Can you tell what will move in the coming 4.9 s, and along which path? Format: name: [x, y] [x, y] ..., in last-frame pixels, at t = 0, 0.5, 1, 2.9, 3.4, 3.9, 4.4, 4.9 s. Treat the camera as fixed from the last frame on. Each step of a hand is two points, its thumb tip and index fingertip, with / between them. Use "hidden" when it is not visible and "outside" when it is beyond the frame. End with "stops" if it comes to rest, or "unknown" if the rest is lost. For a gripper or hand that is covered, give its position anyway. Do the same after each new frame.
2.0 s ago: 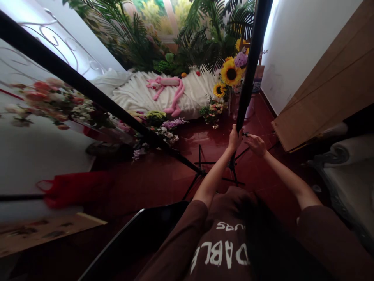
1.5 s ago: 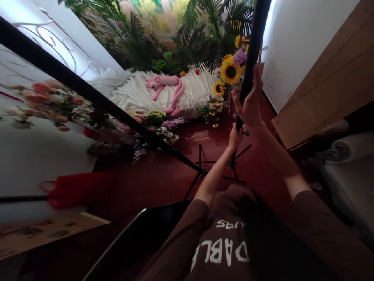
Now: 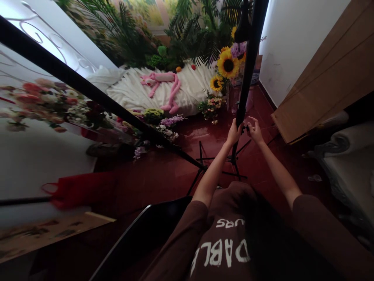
black telescopic tripod stand: [246, 86] [235, 112] stops
black telescopic tripod stand: [122, 111] [122, 111] [126, 112] [114, 112] [123, 112] [124, 114] [122, 117] [117, 112]
left hand: [242, 123]/[241, 121] [221, 138]/[222, 136] [160, 143]/[166, 142] unknown
right hand: [247, 123]/[248, 120] [246, 135]/[243, 135] [201, 148]/[200, 152] [114, 128]/[112, 105] [170, 148]/[181, 155] [175, 146]/[178, 150] [179, 148]/[179, 149] [233, 140]/[233, 140]

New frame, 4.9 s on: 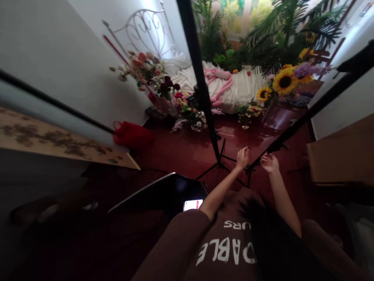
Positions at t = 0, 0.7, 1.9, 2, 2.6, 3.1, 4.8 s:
black telescopic tripod stand: [304, 119] [312, 105] [317, 103] [317, 103] [312, 105] [311, 105] [306, 115]
left hand: [248, 150]/[248, 148] [282, 144]/[280, 140] [282, 144]/[281, 139] [282, 143]/[281, 140] [281, 143]/[281, 140] [281, 144]/[281, 140] [204, 135]/[206, 132]
right hand: [267, 153]/[268, 153] [285, 149]/[288, 148] [292, 110]/[292, 117] [294, 106]/[294, 112] [285, 151]/[287, 145] [293, 146]/[288, 144] [247, 149]/[247, 148]

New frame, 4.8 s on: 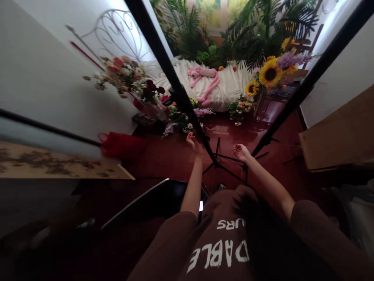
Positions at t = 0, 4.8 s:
black telescopic tripod stand: [290, 106] [297, 93]
left hand: [191, 137]/[194, 134] [270, 136]/[269, 131]

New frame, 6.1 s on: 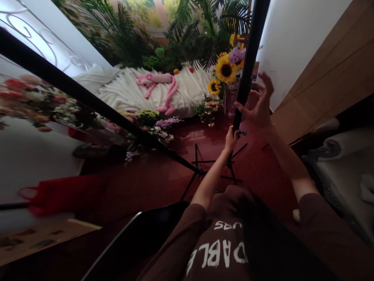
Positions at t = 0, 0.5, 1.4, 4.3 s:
black telescopic tripod stand: [245, 84] [244, 84] [242, 93] [238, 116]
black telescopic tripod stand: [114, 116] [114, 116] [114, 116] [131, 110]
left hand: [238, 130]/[237, 128] [240, 131]/[236, 126] [238, 130]/[237, 128] [160, 147]/[162, 141]
right hand: [236, 108]/[258, 77] [232, 115]/[228, 102] [243, 133]/[244, 126] [147, 148]/[150, 142]

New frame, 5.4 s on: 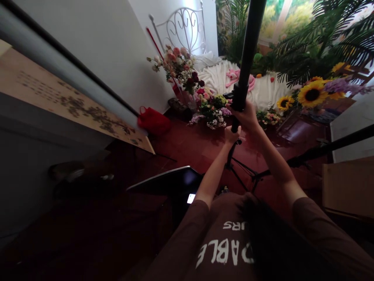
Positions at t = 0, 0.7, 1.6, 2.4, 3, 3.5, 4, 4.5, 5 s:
black telescopic tripod stand: [321, 151] [321, 151] [321, 151] [321, 151] [359, 126] [355, 125] [357, 124] [366, 125] [353, 127]
left hand: [240, 126]/[237, 133] [242, 126]/[237, 133] [242, 126]/[238, 134] [247, 155]/[244, 151] [304, 161]/[300, 157] [304, 161]/[300, 157] [302, 162]/[300, 153] [304, 161]/[302, 156] [303, 161]/[301, 157]

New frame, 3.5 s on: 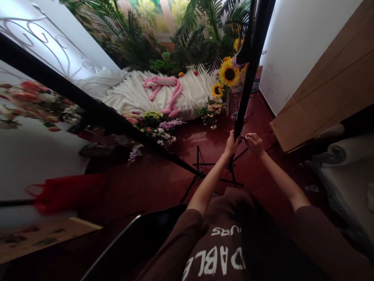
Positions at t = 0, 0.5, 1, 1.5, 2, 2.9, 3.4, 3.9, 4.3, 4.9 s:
black telescopic tripod stand: [247, 90] [247, 89] [248, 87] [248, 92] [247, 93] [245, 94] [247, 103] stops
left hand: [241, 136]/[237, 134] [241, 137]/[237, 130] [241, 136]/[238, 132] [240, 136]/[238, 133] [240, 136]/[239, 134] [234, 141]/[233, 137] [157, 165]/[163, 163] [159, 149]/[165, 147] [159, 148]/[165, 146] [162, 148]/[165, 145]
right hand: [245, 140]/[245, 142] [230, 127]/[231, 131] [231, 95]/[233, 103] [237, 136]/[238, 127] [245, 138]/[243, 133] [246, 139]/[246, 138] [230, 160]/[230, 160] [193, 156]/[192, 161] [165, 152]/[177, 157] [120, 145]/[101, 116]

